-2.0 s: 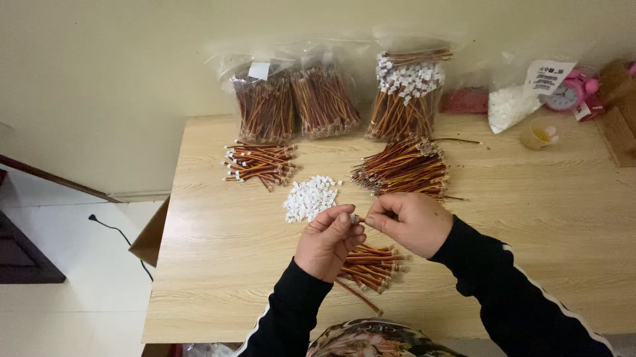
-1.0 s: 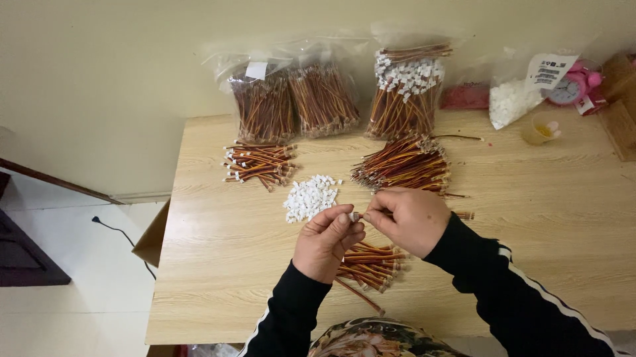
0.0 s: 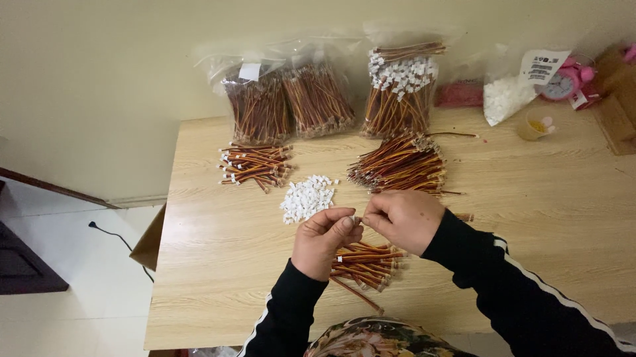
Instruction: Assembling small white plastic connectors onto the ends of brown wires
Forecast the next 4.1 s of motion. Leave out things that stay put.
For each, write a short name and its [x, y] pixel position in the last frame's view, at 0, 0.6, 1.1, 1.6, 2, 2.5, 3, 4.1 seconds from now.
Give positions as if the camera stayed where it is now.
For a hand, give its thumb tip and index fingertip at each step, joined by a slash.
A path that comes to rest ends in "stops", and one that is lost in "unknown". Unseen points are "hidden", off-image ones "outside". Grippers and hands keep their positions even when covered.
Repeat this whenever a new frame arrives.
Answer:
right hand: [366, 217]/[376, 222] [367, 216]/[376, 219] [366, 216]/[369, 218] [364, 215]/[373, 220] [360, 215]/[370, 220] [364, 214]/[366, 219] stops

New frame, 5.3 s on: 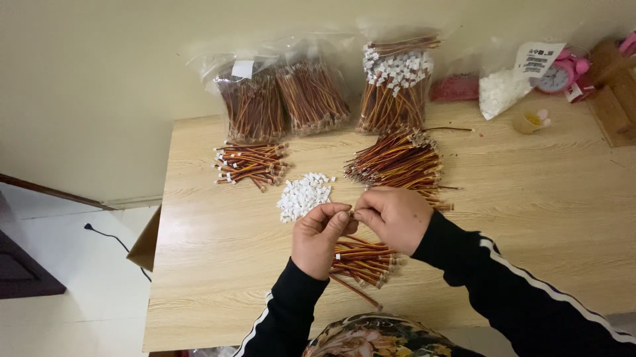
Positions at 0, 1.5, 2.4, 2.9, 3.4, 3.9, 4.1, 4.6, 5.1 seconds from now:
brown and orange wire: [359, 212] [369, 222] stops
small white plastic connector: [351, 212] [329, 230] hidden hidden hidden hidden hidden hidden hidden
brown and orange wire: hidden [411, 206] [411, 194] [392, 188] [380, 189] [380, 191] [383, 192] [379, 188] [392, 186]
left hand: [345, 214]/[348, 208] [336, 243]/[336, 235] [344, 241]/[346, 232] [369, 213]/[356, 185] [377, 201]/[387, 196] [376, 198]/[384, 205] [375, 200]/[380, 208] [378, 197]/[383, 199] [368, 206]/[371, 214]
right hand: [355, 214]/[362, 218] [435, 206]/[442, 209] [443, 192]/[448, 201] [407, 171]/[407, 174] [381, 188]/[386, 194] [384, 180]/[392, 191] [385, 177]/[393, 191] [376, 184]/[386, 194] [405, 165]/[411, 177]

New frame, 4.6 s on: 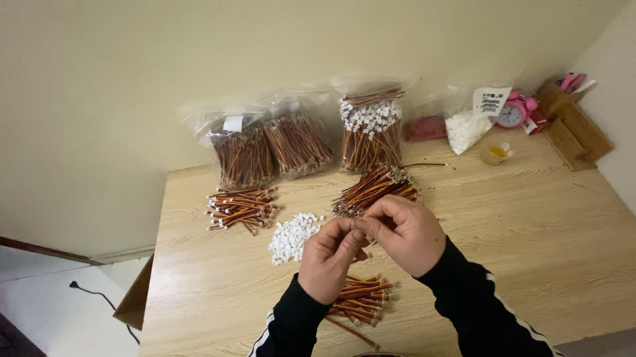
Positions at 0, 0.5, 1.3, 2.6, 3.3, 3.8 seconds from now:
brown and orange wire: [360, 224] [372, 222] [366, 238] [356, 237] [354, 238] [352, 242]
left hand: [359, 233]/[365, 234] [352, 241]/[355, 249] [348, 245]/[349, 249] [350, 241]/[350, 241] [348, 240]/[349, 241] [344, 239]/[345, 240]
right hand: [355, 220]/[366, 229] [380, 202]/[387, 212] [365, 236]/[366, 233] [358, 239]/[360, 244] [351, 239]/[356, 246] [351, 242]/[355, 248]

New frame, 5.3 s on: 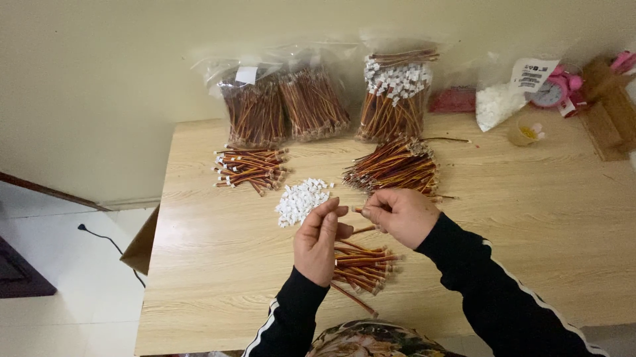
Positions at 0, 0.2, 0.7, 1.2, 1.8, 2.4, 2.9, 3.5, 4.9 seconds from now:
brown and orange wire: [366, 211] [364, 213] [371, 221] [370, 238] [366, 227] [362, 226] stops
left hand: [331, 214]/[338, 201] [342, 221]/[348, 203] [334, 236]/[333, 219] [320, 232]/[316, 226] [316, 224]/[315, 225] [339, 231]/[339, 220] [347, 233]/[343, 225] [342, 231]/[344, 221] [341, 230]/[347, 220]
right hand: [366, 211]/[368, 219] [365, 212]/[367, 221] [371, 221]/[374, 225] [371, 239]/[375, 245] [367, 229]/[370, 236] stops

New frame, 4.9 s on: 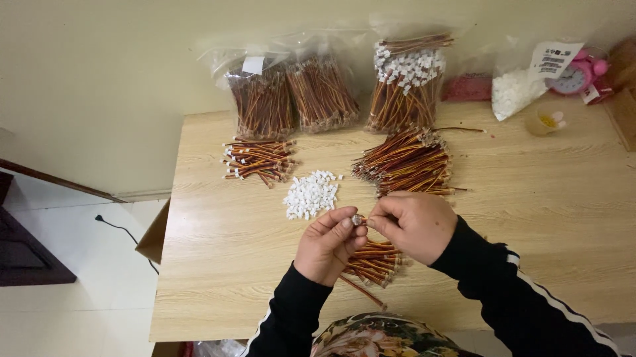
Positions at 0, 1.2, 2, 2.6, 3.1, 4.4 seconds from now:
brown and orange wire: [368, 221] [372, 221] [371, 221] [371, 222] [369, 220] [390, 235]
small white plastic connector: [357, 219] [360, 220] [360, 219] [362, 220] [359, 218] [339, 226]
left hand: [350, 223]/[356, 212] [355, 222]/[357, 214] [356, 221]/[357, 213] [359, 223]/[360, 216] [358, 221]/[359, 211] [349, 239]/[352, 234]
right hand: [373, 220]/[380, 225] [375, 222]/[381, 226] [374, 220]/[378, 220] [374, 222]/[378, 224] [371, 218]/[377, 219] [358, 234]/[364, 238]

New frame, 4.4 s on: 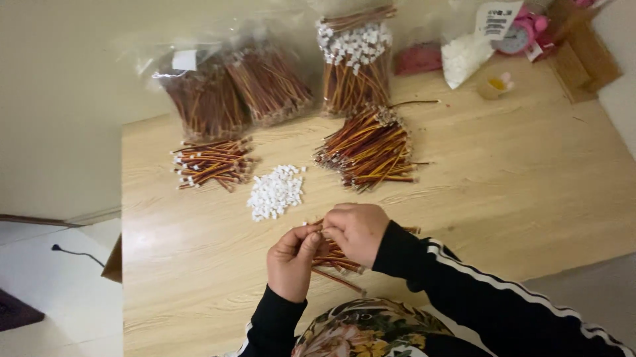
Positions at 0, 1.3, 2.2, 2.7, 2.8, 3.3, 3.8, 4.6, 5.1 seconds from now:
brown and orange wire: hidden [386, 162] [347, 185] [355, 180] [351, 181] [348, 177] [363, 172] [344, 192] [334, 195]
left hand: [317, 237]/[320, 230] [311, 237]/[311, 227] [352, 192]/[352, 184] [333, 199]/[337, 201] [326, 201]/[331, 204] [324, 200]/[329, 209] [332, 200]/[335, 205] [323, 202]/[323, 202] [324, 203]/[327, 198]
right hand: [325, 230]/[332, 233] [396, 147]/[410, 160] [356, 196]/[349, 174] [369, 161]/[366, 165] [365, 163]/[363, 167] [358, 160]/[363, 170] [335, 185]/[341, 195] [348, 185]/[347, 177] [335, 195]/[337, 198]

